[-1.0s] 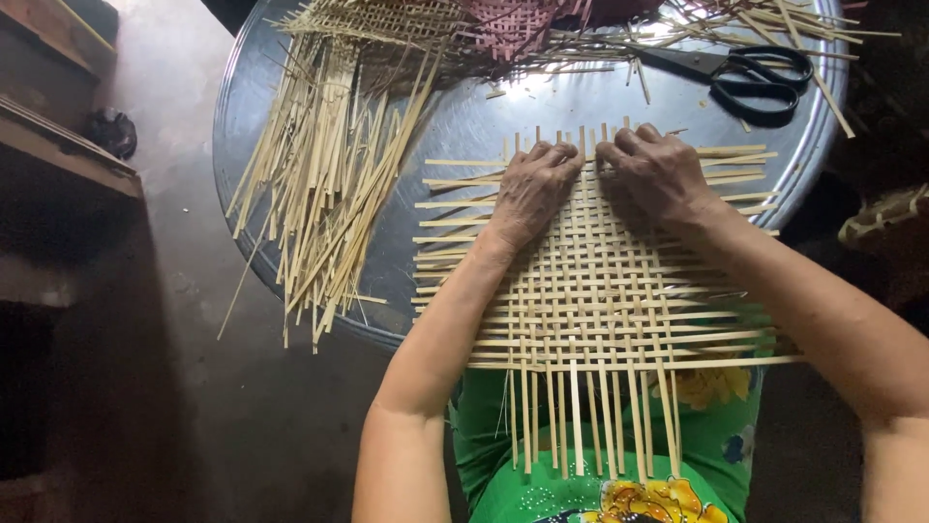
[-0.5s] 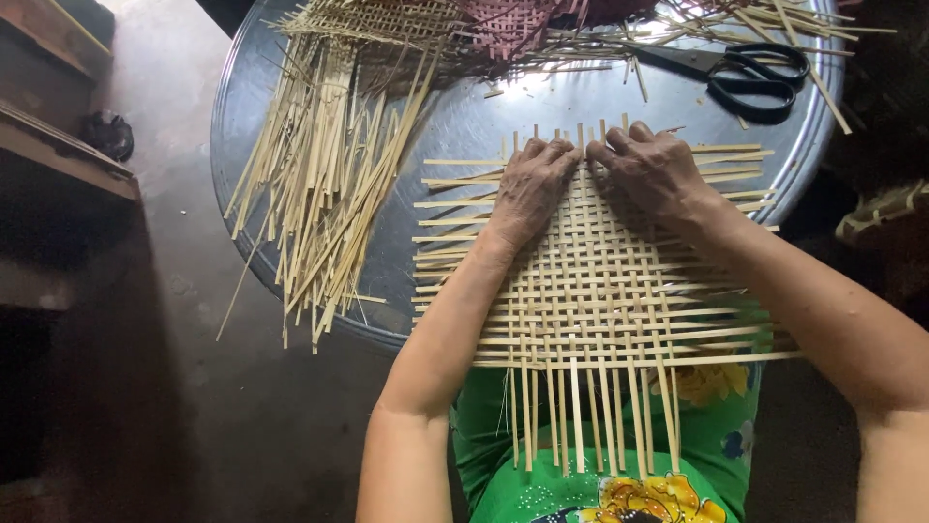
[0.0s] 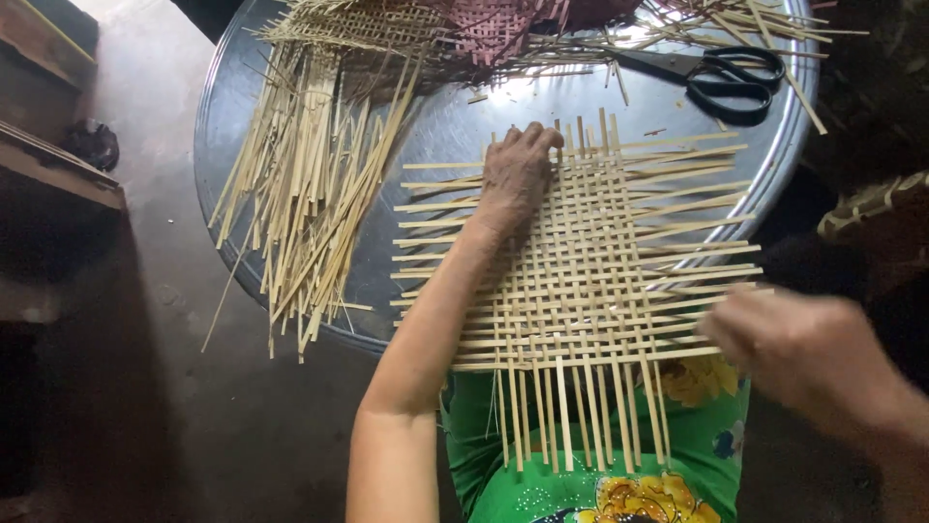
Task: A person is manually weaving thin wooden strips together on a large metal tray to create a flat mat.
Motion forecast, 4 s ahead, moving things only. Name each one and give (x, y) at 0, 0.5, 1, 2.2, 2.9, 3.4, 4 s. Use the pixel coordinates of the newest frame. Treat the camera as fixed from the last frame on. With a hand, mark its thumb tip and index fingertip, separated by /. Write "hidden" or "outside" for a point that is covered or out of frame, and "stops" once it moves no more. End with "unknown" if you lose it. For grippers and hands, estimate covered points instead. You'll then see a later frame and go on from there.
woven bamboo strip mat: (569, 267) (564, 268) (564, 175) (532, 248) stops
left hand: (549, 170)/(559, 142) (481, 175)/(471, 166) (392, 189)/(387, 178) (468, 276)/(433, 216) (463, 258)/(436, 209) (463, 258)/(440, 209) (461, 257)/(443, 211)
right hand: (711, 328)/(738, 345) (649, 380)/(638, 386) (739, 206)/(723, 194) (570, 208)/(566, 156) (577, 201)/(569, 157) stops

